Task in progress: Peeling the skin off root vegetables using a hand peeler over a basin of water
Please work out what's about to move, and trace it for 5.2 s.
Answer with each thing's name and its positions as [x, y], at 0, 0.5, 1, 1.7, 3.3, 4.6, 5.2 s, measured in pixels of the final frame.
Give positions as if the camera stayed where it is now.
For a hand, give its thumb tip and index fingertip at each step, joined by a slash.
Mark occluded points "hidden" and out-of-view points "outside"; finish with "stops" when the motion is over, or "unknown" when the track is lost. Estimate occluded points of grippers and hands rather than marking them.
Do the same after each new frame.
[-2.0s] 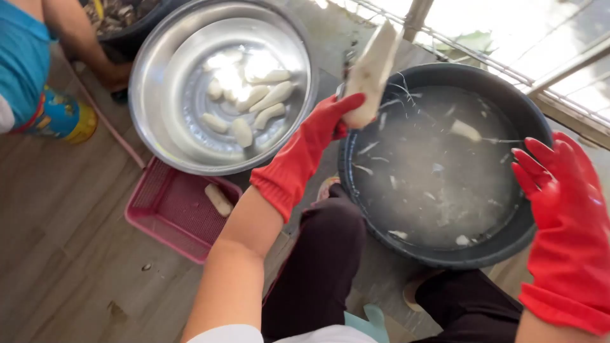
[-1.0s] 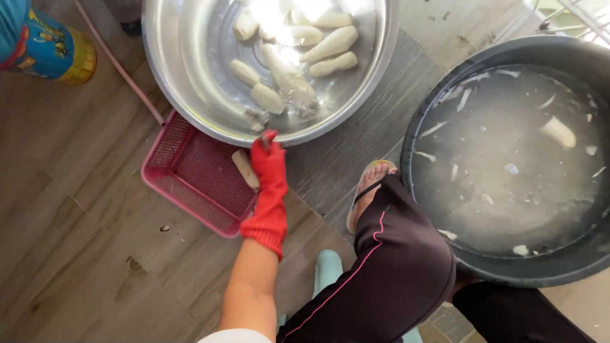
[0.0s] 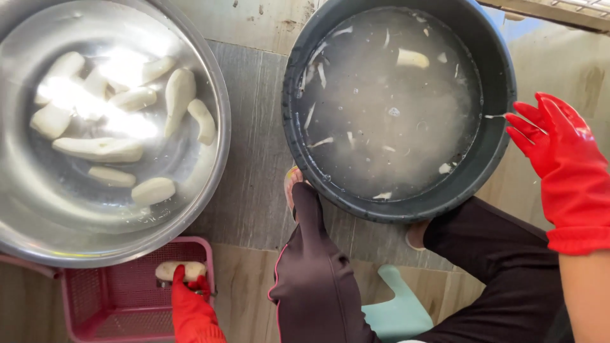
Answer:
metal Y-shaped peeler: [170, 284] [257, 167] [544, 101] [564, 90] [580, 122] [545, 77] [546, 75]
thick cream-coloured cassava piece: [180, 272] [292, 189] [525, 138] hidden [521, 82] outside outside
left hand: [177, 277]/[193, 281] [306, 201]/[287, 177] [546, 149]/[518, 119] [537, 140]/[527, 94] [567, 165]/[550, 125] [532, 122]/[516, 84] [533, 118]/[518, 79]
right hand: [543, 99]/[536, 97] [562, 106]/[538, 96] [522, 116]/[486, 108] [382, 97]/[373, 92] [489, 82]/[474, 77] [418, 164]/[426, 166] [425, 168]/[429, 164]

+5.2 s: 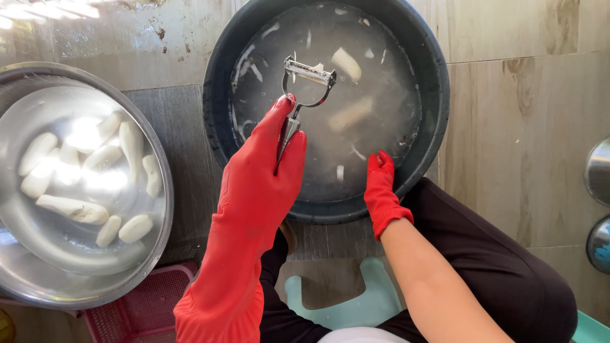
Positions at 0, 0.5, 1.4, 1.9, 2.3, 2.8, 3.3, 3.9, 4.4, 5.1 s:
metal Y-shaped peeler: [303, 95] [305, 95] [306, 104] [323, 106] [320, 91] [347, 105] [360, 157] [355, 98] [359, 144] [362, 142]
thick cream-coloured cassava piece: [351, 114] [351, 114] [334, 74] [294, 156] hidden [385, 119] hidden [370, 303] [518, 260] [530, 238]
left hand: [296, 141]/[289, 102] [297, 139]/[290, 103] [296, 148]/[284, 108] [316, 148]/[300, 109] [318, 148]/[300, 100] [334, 167]/[326, 110] [344, 196]/[344, 160] [344, 152]/[335, 102] [341, 183]/[343, 145] [344, 163]/[342, 123]
right hand: [374, 157]/[380, 151] [374, 156]/[380, 149] [353, 127]/[356, 132] [326, 136]/[341, 133] [362, 87]/[356, 90] [381, 58]/[367, 65] [431, 72]/[408, 49] [402, 61]/[362, 42] [483, 47]/[431, 31] [500, 42]/[441, 28]

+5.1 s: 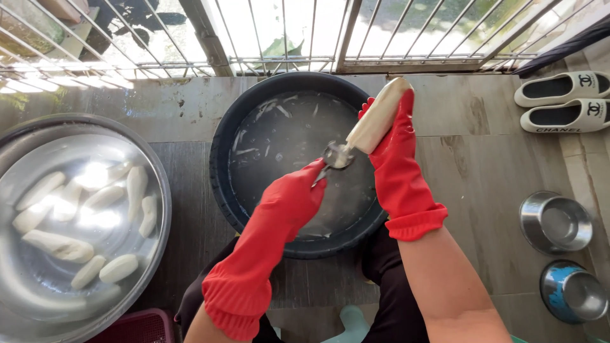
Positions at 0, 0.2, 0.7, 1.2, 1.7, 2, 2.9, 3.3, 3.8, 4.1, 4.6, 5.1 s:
metal Y-shaped peeler: [335, 159] [320, 129] [331, 122] [351, 117] [333, 137] [348, 143] [284, 115] [248, 106] [253, 124] [260, 112] [296, 112] [324, 146]
thick cream-coloured cassava piece: [378, 115] [372, 119] [355, 119] [361, 124] [379, 116] [359, 140] [340, 173] [327, 174] [310, 176] [299, 177] [339, 113] [369, 109]
left hand: [323, 172]/[321, 148] [329, 155]/[314, 137] [352, 158]/[320, 128] [343, 149]/[336, 118] [327, 164]/[324, 136] [338, 172]/[333, 143] [284, 146]/[271, 114] [247, 144]/[232, 109] [248, 159]/[234, 123] [258, 147]/[246, 116] [293, 147]/[290, 119] [315, 171]/[317, 151]
right hand: [411, 102]/[381, 97] [408, 102]/[377, 88] [391, 114]/[363, 103] [394, 100]/[366, 95] [388, 108]/[371, 106] [387, 111]/[364, 111] [331, 176]/[343, 158] [272, 163]/[276, 172] [274, 186]/[283, 192] [302, 167]/[290, 166] [344, 116]/[333, 112] [357, 147]/[355, 151]

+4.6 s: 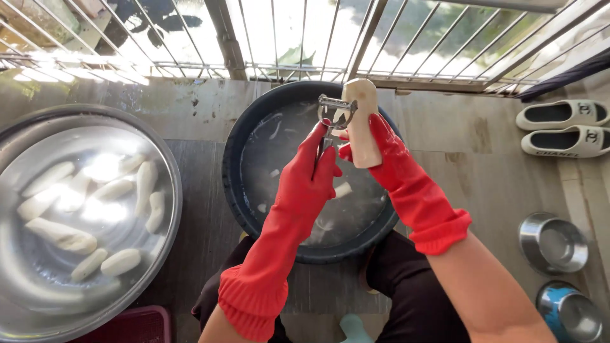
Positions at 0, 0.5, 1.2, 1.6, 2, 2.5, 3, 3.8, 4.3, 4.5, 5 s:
metal Y-shaped peeler: [333, 118] [350, 153] [351, 163] [371, 137] [381, 128] [355, 144] [362, 157] [370, 125] [358, 165] [366, 134] [370, 140]
thick cream-coloured cassava piece: [362, 123] [378, 122] [389, 115] [385, 125] [388, 127] [398, 121] [392, 126] [380, 136] [394, 130] [381, 132] [381, 136]
left hand: [328, 152]/[324, 125] [341, 177]/[343, 158] [346, 184]/[344, 163] [357, 166]/[358, 141] [369, 157]/[369, 129] [347, 173]/[347, 148] [349, 177]/[351, 157] [360, 151]/[357, 131] [347, 179]/[350, 162] [351, 161]/[352, 139] [358, 166]/[358, 143]
right hand: [368, 126]/[355, 122] [365, 159]/[362, 162] [396, 126]/[375, 116] [404, 120]/[371, 110] [346, 162]/[344, 159] [415, 115]/[395, 101] [410, 117]/[390, 103] [393, 134]/[377, 119] [403, 127]/[380, 118] [397, 132]/[374, 122] [392, 131]/[380, 121]

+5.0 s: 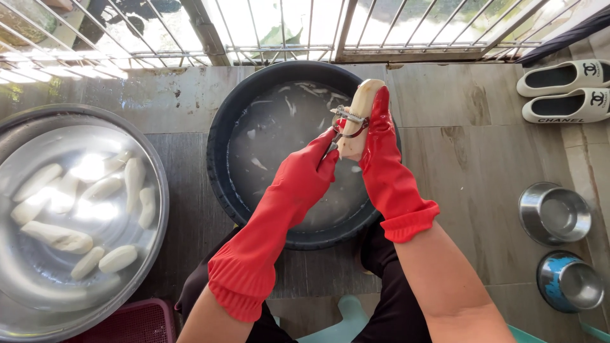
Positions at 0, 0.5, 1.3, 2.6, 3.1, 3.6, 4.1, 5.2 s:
metal Y-shaped peeler: [347, 126] [332, 119] [331, 140] [368, 143] [355, 158] [323, 141] [350, 162] [310, 158]
thick cream-coloured cassava piece: [360, 120] [371, 113] [388, 115] [381, 129] [377, 130] [377, 141] [371, 141] [334, 164]
left hand: [334, 156]/[335, 130] [322, 153]/[320, 126] [318, 166]/[318, 140] [345, 169]/[351, 149] [325, 168]/[339, 158] [298, 156]/[309, 149] [312, 165]/[331, 159] [297, 136]/[280, 159]
right hand: [372, 114]/[359, 104] [386, 103]/[365, 92] [407, 90]/[385, 88] [401, 102]/[379, 109] [401, 117]/[382, 118] [374, 99]/[355, 94] [391, 150]/[366, 143] [330, 192]/[316, 148]

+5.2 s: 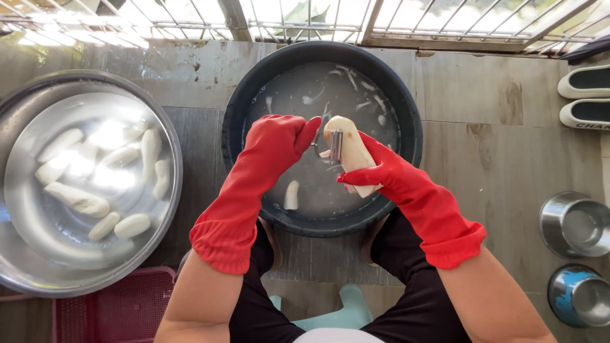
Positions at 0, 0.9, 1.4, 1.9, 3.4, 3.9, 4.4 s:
metal Y-shaped peeler: [328, 147] [314, 135] [309, 131] [311, 135] [316, 131] [325, 154] [316, 152]
thick cream-coloured cassava piece: [354, 155] [349, 162] [349, 160] [350, 163] [360, 157] [352, 169] [350, 164]
left hand: [317, 123]/[297, 145] [304, 107]/[288, 126] [297, 104]/[283, 124] [300, 109]/[283, 126] [308, 100]/[289, 120] [321, 112]/[300, 129] [312, 113]/[290, 132]
right hand: [346, 185]/[335, 137] [348, 200]/[355, 138] [338, 197]/[350, 134] [344, 189]/[340, 152] [311, 156]/[303, 127] [356, 204]/[343, 171] [349, 201]/[347, 150]

